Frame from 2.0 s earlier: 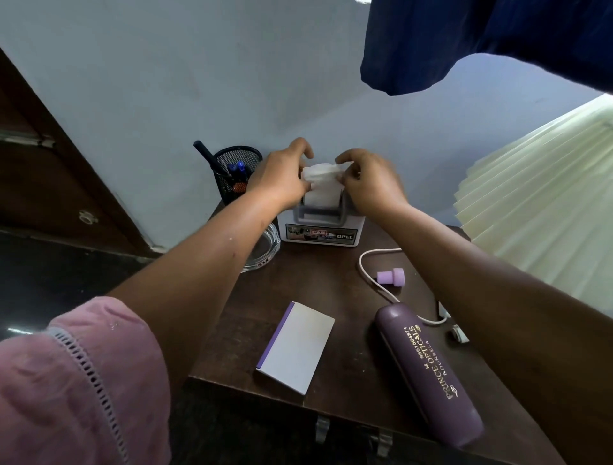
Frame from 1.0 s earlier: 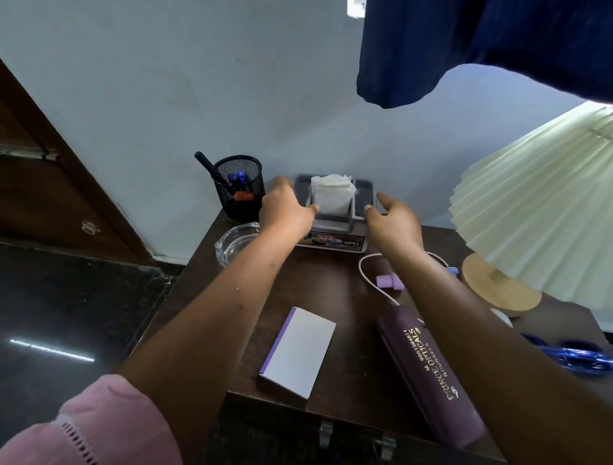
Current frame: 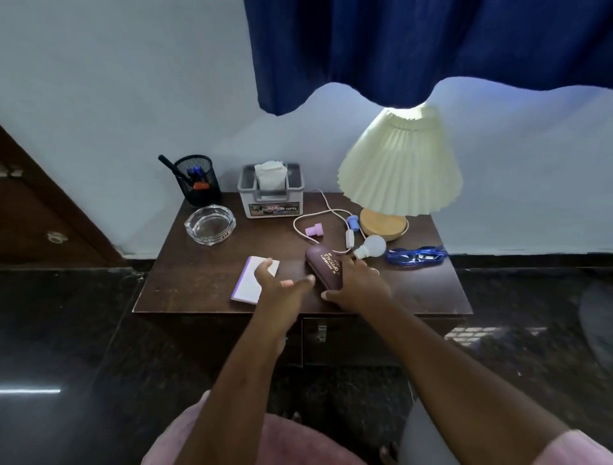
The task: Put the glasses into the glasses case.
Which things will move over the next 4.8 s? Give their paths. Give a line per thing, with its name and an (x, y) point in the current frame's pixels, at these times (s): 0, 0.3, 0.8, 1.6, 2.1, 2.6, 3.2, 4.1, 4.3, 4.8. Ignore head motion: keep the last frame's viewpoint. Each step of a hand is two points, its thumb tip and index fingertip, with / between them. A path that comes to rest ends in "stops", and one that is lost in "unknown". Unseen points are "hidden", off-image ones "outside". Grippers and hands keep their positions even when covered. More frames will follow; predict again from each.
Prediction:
purple glasses case: (327, 268) (309, 258) (301, 254) (297, 242) (315, 240) (302, 237) (312, 244) (316, 243) (315, 247) (312, 234)
blue glasses: (417, 256) (417, 256) (417, 256) (417, 256) (417, 256) (417, 256) (417, 256) (400, 254) (328, 232) (299, 259)
left hand: (312, 273)/(276, 254) (308, 266)/(288, 262) (275, 219)/(291, 231) (274, 223)/(275, 227) (336, 275)/(331, 232) (263, 219)/(295, 244) (275, 239)/(287, 243) (277, 239)/(289, 243) (278, 238)/(292, 242) (275, 234)/(292, 241)
right hand: (321, 296)/(343, 259) (310, 280)/(320, 262) (294, 285)/(300, 249) (283, 270)/(307, 235) (325, 208)/(312, 224) (336, 222)/(324, 208) (392, 233)/(381, 233) (398, 248)/(398, 244) (332, 229)/(321, 222) (307, 248)/(289, 243)

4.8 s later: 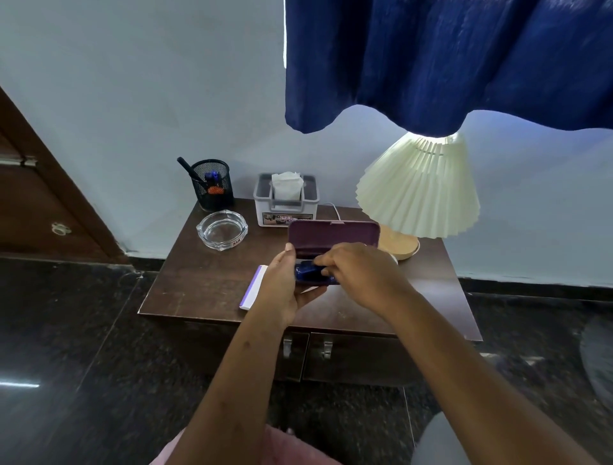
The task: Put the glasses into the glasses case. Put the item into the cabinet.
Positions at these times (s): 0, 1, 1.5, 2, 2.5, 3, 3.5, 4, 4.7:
purple glasses case: (328, 247) (317, 249) (318, 258) (317, 261) (424, 294) (423, 288) (429, 276) (432, 285) (432, 285)
left hand: (292, 245)/(307, 253) (285, 249)/(288, 235) (301, 252)/(290, 241) (304, 258)/(295, 239) (365, 282)/(366, 268) (348, 291)/(351, 284) (340, 281)/(338, 268) (323, 288)/(324, 277) (324, 293)/(325, 279)
right hand: (325, 262)/(307, 255) (367, 223)/(346, 228) (335, 246)/(336, 241) (322, 276)/(331, 251) (403, 295)/(410, 256) (405, 287)/(428, 265) (409, 270)/(437, 254) (381, 275)/(375, 258) (369, 277)/(359, 270)

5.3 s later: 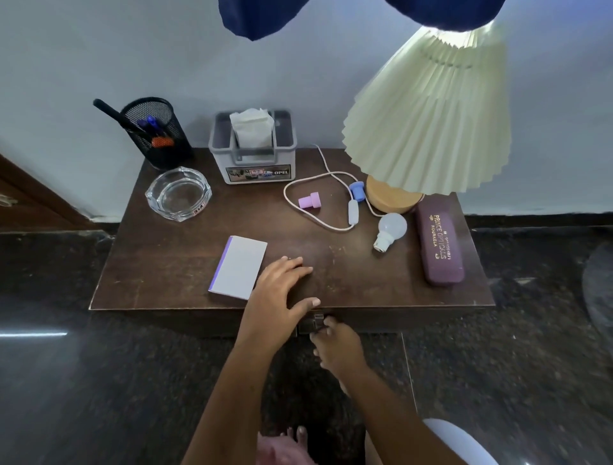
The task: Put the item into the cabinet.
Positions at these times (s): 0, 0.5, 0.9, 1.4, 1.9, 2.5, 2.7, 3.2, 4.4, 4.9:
right cabinet door: (383, 321) (392, 333) (413, 354) (423, 389) (465, 408) (459, 427) (480, 389) stops
left cabinet door: (206, 324) (206, 324) (206, 324) (206, 324) (206, 324) (206, 324) (205, 327) (211, 338) (97, 425) (82, 438)
left hand: (319, 293)/(311, 260) (326, 334)/(312, 285) (347, 402)/(338, 380) outside/(370, 433) outside (394, 358)/(380, 346) (277, 334)/(268, 328) (266, 323)/(219, 349) (73, 447)/(38, 420) (163, 318)/(136, 288)
right hand: (313, 329)/(312, 330) (332, 356)/(317, 355) (350, 416)/(342, 406) (418, 375)/(431, 376) (485, 410)/(486, 386) (461, 365)/(467, 332) (329, 349)/(325, 321) (304, 355)/(279, 346) (124, 438)/(61, 400) (178, 321)/(174, 292)

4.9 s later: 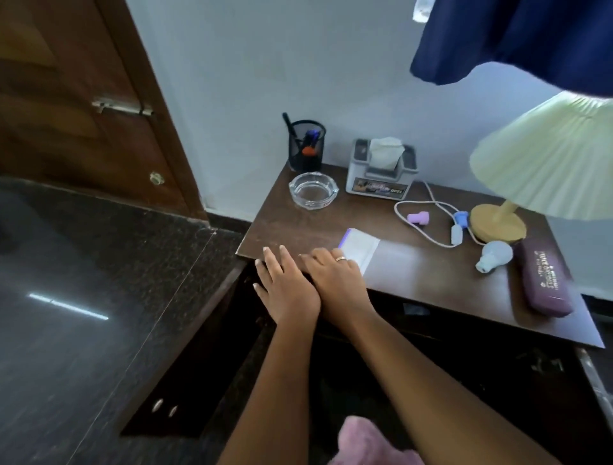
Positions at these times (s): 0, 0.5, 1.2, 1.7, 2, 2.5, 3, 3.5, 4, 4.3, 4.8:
small white and purple notepad: (357, 250) (364, 258) (435, 322) (410, 333) (358, 322) (302, 288) (287, 283) stops
glass ashtray: (313, 191) (313, 191) (313, 191) (313, 191) (313, 191) (313, 191) (313, 191) (313, 191) (310, 192) (314, 206) (311, 316)
left hand: (292, 272)/(276, 244) (340, 264)/(340, 253) (419, 315)/(411, 316) (409, 331)/(410, 333) (353, 324)/(349, 321) (296, 302)/(290, 290) (279, 291)/(277, 281) (276, 209)/(272, 197) (295, 188)/(283, 177) (294, 210)/(286, 196) (287, 325)/(286, 307)
right hand: (303, 277)/(302, 257) (352, 307)/(348, 273) (449, 318)/(440, 313) (428, 360)/(408, 341) (364, 340)/(360, 315) (306, 298)/(309, 284) (298, 309)/(292, 285) (311, 228)/(314, 203) (325, 194)/(343, 182) (331, 211)/(340, 198) (334, 325)/(330, 307)

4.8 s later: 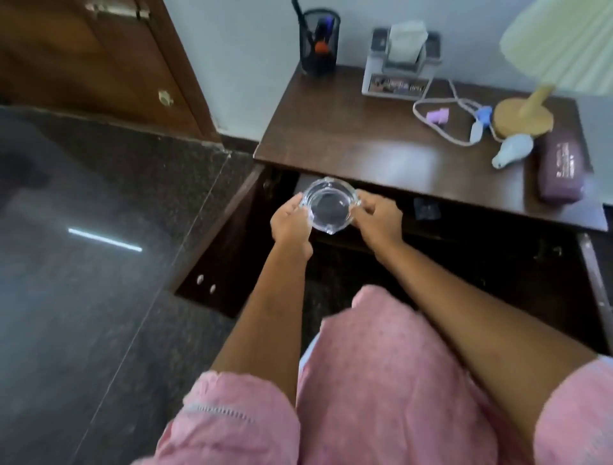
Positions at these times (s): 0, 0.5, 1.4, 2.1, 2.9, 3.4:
purple glasses case: (561, 167) (561, 167) (561, 167) (561, 167) (557, 175) (481, 267)
glass ashtray: (329, 204) (349, 211) (352, 193) stops
left hand: (307, 212)/(306, 199) (325, 216)/(331, 208) (336, 203)/(335, 196) (448, 182)/(449, 179) (544, 187)/(540, 180) (480, 281)/(468, 277)
right hand: (351, 210)/(347, 197) (361, 216)/(362, 205) (368, 210)/(370, 198) (538, 163)/(529, 152) (561, 187)/(556, 181) (495, 287)/(486, 278)

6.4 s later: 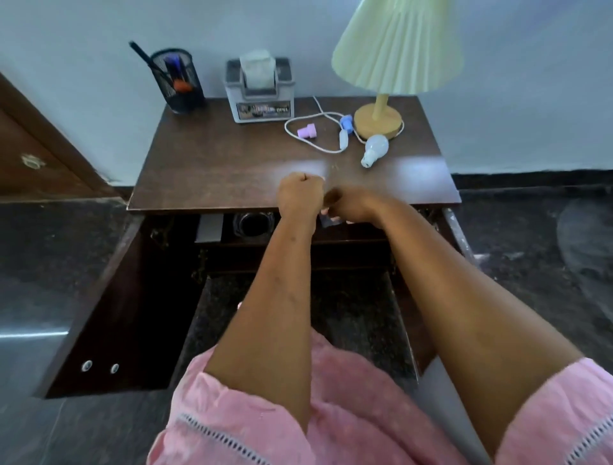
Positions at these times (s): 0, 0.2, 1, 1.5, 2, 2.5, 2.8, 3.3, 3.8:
small pink plastic cap: (306, 131) (306, 131) (311, 134) (306, 134) (357, 243) (357, 224) (358, 227) (365, 225) (364, 226)
small blue plastic cap: (347, 124) (347, 124) (334, 130) (325, 135) (381, 235) (381, 237) (382, 231) (388, 228) (389, 222)
left hand: (322, 184)/(327, 186) (315, 170)/(324, 162) (301, 133)/(305, 131) (305, 133)/(305, 129) (364, 244)/(357, 241) (355, 225)/(361, 227) (358, 224)/(356, 228) (363, 225)/(366, 224) (358, 233)/(348, 224)

